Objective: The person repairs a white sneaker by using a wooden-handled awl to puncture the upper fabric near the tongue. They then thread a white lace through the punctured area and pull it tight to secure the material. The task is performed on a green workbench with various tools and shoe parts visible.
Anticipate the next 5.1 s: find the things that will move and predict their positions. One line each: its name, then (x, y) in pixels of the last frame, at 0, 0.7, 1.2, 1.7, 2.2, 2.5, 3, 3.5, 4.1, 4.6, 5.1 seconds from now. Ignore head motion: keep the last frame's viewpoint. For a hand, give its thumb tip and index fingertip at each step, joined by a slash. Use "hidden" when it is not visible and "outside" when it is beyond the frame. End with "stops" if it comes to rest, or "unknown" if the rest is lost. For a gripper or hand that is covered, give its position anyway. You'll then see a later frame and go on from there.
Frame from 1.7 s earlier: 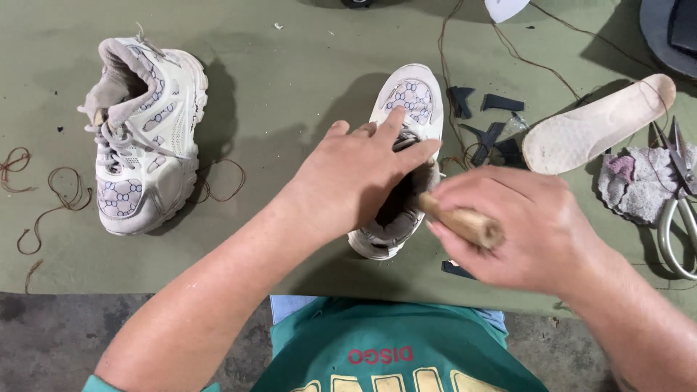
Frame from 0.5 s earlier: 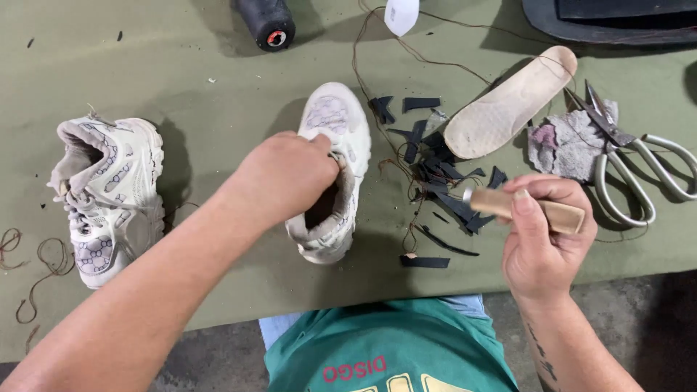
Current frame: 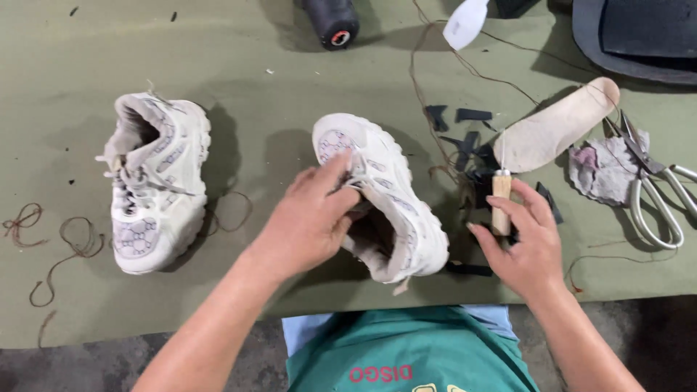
white patterned sneaker: (381, 196) (382, 203) (388, 199) (391, 198) (389, 220) (376, 194) (365, 197) (365, 197) (369, 196) (371, 205) (377, 213)
wooden-handled awl: (501, 194) (485, 183) (485, 183) (485, 183) (470, 204) (582, 163) (565, 202) (543, 210) (532, 200) (528, 194) (524, 194)
left hand: (349, 215)/(349, 203) (382, 191)/(388, 179) (368, 214)/(362, 186) (367, 201)/(370, 168) (378, 210)/(372, 194) (356, 180)/(358, 181) (357, 141)/(374, 141) (332, 151)/(349, 165) (368, 197)/(359, 169) (350, 229)/(372, 185) (357, 216)/(374, 193)
right hand: (479, 220)/(494, 198) (394, 205)/(402, 195) (403, 190)/(412, 195) (490, 199)/(469, 184) (489, 205)/(480, 200) (591, 176)/(599, 134) (599, 206)/(582, 179) (580, 199)/(569, 178) (554, 195)/(546, 178) (549, 196)/(540, 174) (545, 195)/(542, 174)

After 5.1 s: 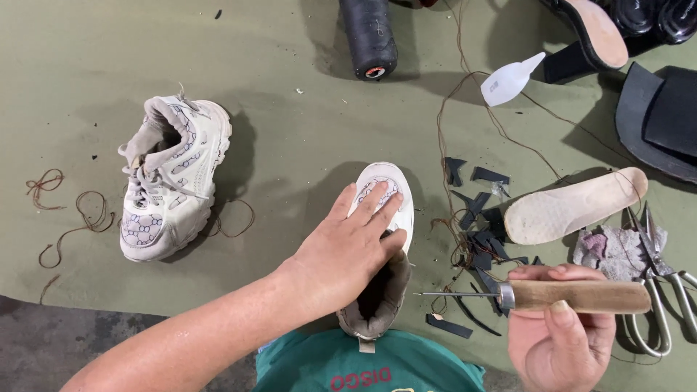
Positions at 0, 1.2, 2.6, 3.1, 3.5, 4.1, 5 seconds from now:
white patterned sneaker: (387, 253) (388, 235) (394, 236) (413, 235) (398, 247) (402, 249) (408, 253)
wooden-handled awl: (539, 296) (528, 308) (438, 245) (458, 232) (455, 241) (441, 252) (461, 241)
left hand: (366, 257)/(389, 238) (382, 245)/(369, 216) (364, 238)/(385, 211) (389, 218)/(398, 211) (388, 250)/(401, 225) (393, 259)/(404, 223) (402, 251)/(391, 240)
right hand: (560, 305)/(563, 282) (541, 320)/(540, 303) (410, 246)/(413, 239) (427, 227)/(429, 225) (425, 229)/(426, 225) (423, 232)/(426, 235) (431, 223)/(442, 229)

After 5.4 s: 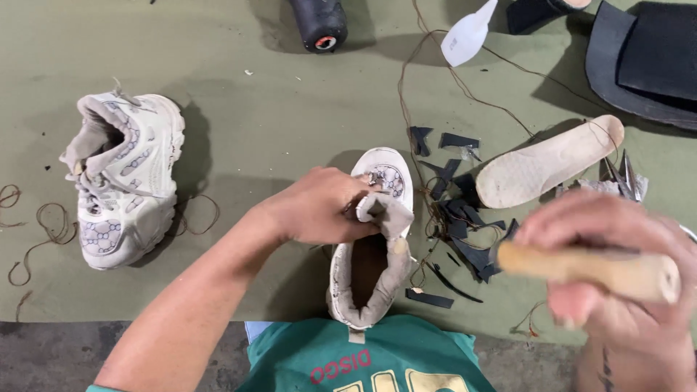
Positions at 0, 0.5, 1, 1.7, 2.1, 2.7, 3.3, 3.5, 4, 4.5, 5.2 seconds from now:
white patterned sneaker: (376, 234) (363, 240) (349, 243) (348, 243) (350, 242) (351, 242) (350, 243) (350, 243) (349, 235) (341, 266) (348, 252)
wooden-handled awl: (566, 267) (399, 274) (382, 268) (374, 271) (378, 269) (382, 275) (384, 276) (384, 276) (353, 264) (338, 256) (370, 269)
left hand: (371, 228)/(369, 224) (367, 235)/(361, 226) (361, 232)/(347, 224) (357, 232)/(339, 221) (362, 232)/(339, 218) (366, 233)/(344, 221) (368, 236)/(346, 222) (367, 235)/(347, 223) (353, 223)/(340, 219) (357, 235)/(346, 231) (359, 233)/(334, 212)
right hand: (536, 296)/(531, 240) (381, 290)/(382, 267) (371, 270)/(360, 263) (364, 273)/(361, 266) (367, 274)/(358, 261) (375, 274)/(362, 265) (377, 276)/(362, 266) (381, 272)/(362, 268) (344, 286)/(339, 257) (325, 283)/(340, 250) (359, 292)/(357, 260)

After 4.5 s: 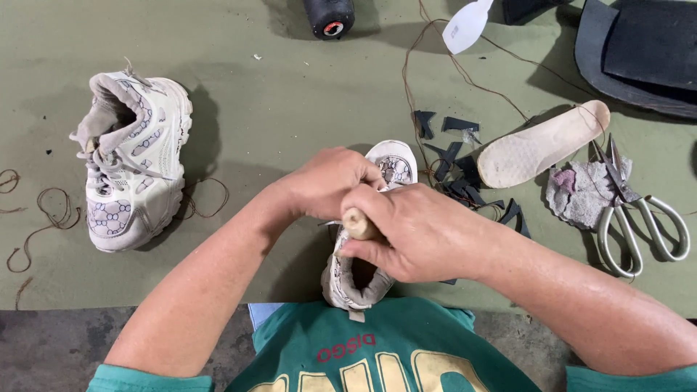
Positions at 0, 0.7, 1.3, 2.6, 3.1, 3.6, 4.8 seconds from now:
white patterned sneaker: (354, 240) (361, 225) (359, 197) (354, 212) (352, 213) (349, 213) (359, 216)
wooden-handled awl: (357, 223) (390, 232) (397, 278) (354, 272) (357, 269) (353, 259) (369, 260)
left hand: (369, 210)/(359, 206) (371, 208)/(349, 186) (333, 190)/(332, 187) (324, 217)/(317, 205) (324, 219)/(318, 208) (326, 222)/(316, 216) (345, 230)/(329, 229)
right hand: (346, 249)/(359, 218) (380, 256)/(379, 224) (374, 340)/(398, 316) (360, 303)/(358, 263) (367, 304)/(361, 265) (358, 291)/(359, 254) (374, 297)/(369, 255)

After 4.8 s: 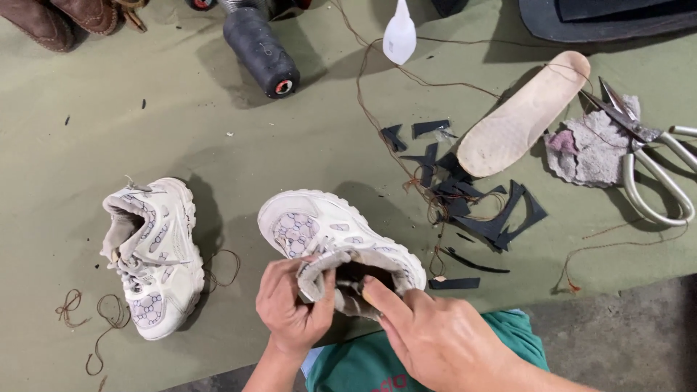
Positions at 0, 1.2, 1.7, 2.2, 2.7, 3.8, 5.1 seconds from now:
white patterned sneaker: (340, 250) (343, 253) (345, 251) (344, 250) (339, 243) (382, 256) (375, 256)
wooden-handled awl: (368, 289) (356, 292) (352, 288) (354, 287) hidden hidden (429, 284)
left hand: (329, 269)/(314, 271) (317, 268)/(307, 270) (319, 269)/(306, 265) (320, 266)/(307, 261) (302, 281)/(306, 248) (337, 196)/(334, 204) (337, 199)/(341, 186)
right hand: (382, 324)/(367, 284) (368, 315)/(367, 293) (360, 309)/(363, 286) (384, 310)/(379, 300) (376, 307)/(375, 292) (454, 295)/(449, 260) (435, 300)/(434, 288)

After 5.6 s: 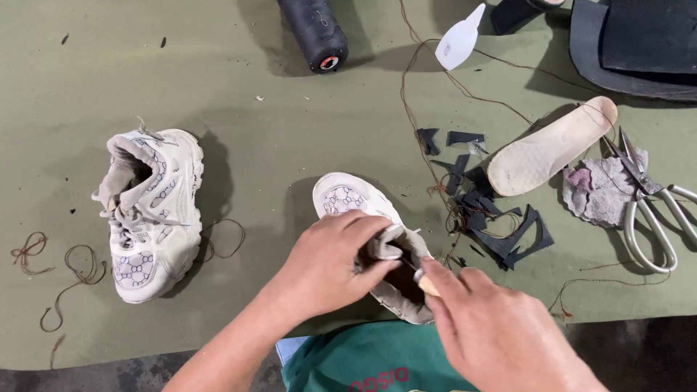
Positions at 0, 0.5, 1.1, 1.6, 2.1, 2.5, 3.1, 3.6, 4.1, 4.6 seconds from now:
white patterned sneaker: (379, 240) (362, 243) (354, 239) (360, 242) (369, 243) (348, 225) (331, 228) (329, 228) (329, 230) (340, 231)
wooden-handled awl: (427, 283) (430, 289) (393, 263) (379, 218) (379, 210) (373, 224) (388, 261) (357, 258) (359, 258) (380, 292)
left hand: (392, 263)/(391, 229) (336, 247)/(351, 229) (346, 244)/(352, 226) (346, 247)/(355, 226) (372, 258)/(356, 224) (337, 240)/(362, 226) (310, 244)/(317, 208) (318, 242)/(329, 210) (322, 232)/(324, 223) (333, 227)/(319, 225)
right hand: (431, 304)/(429, 261) (441, 307)/(436, 276) (377, 288)/(378, 255) (360, 206)/(361, 192) (357, 173)/(358, 175) (351, 238)/(347, 209) (376, 272)/(383, 246) (343, 277)/(347, 252) (342, 272)/(346, 250) (390, 320)/(378, 323)

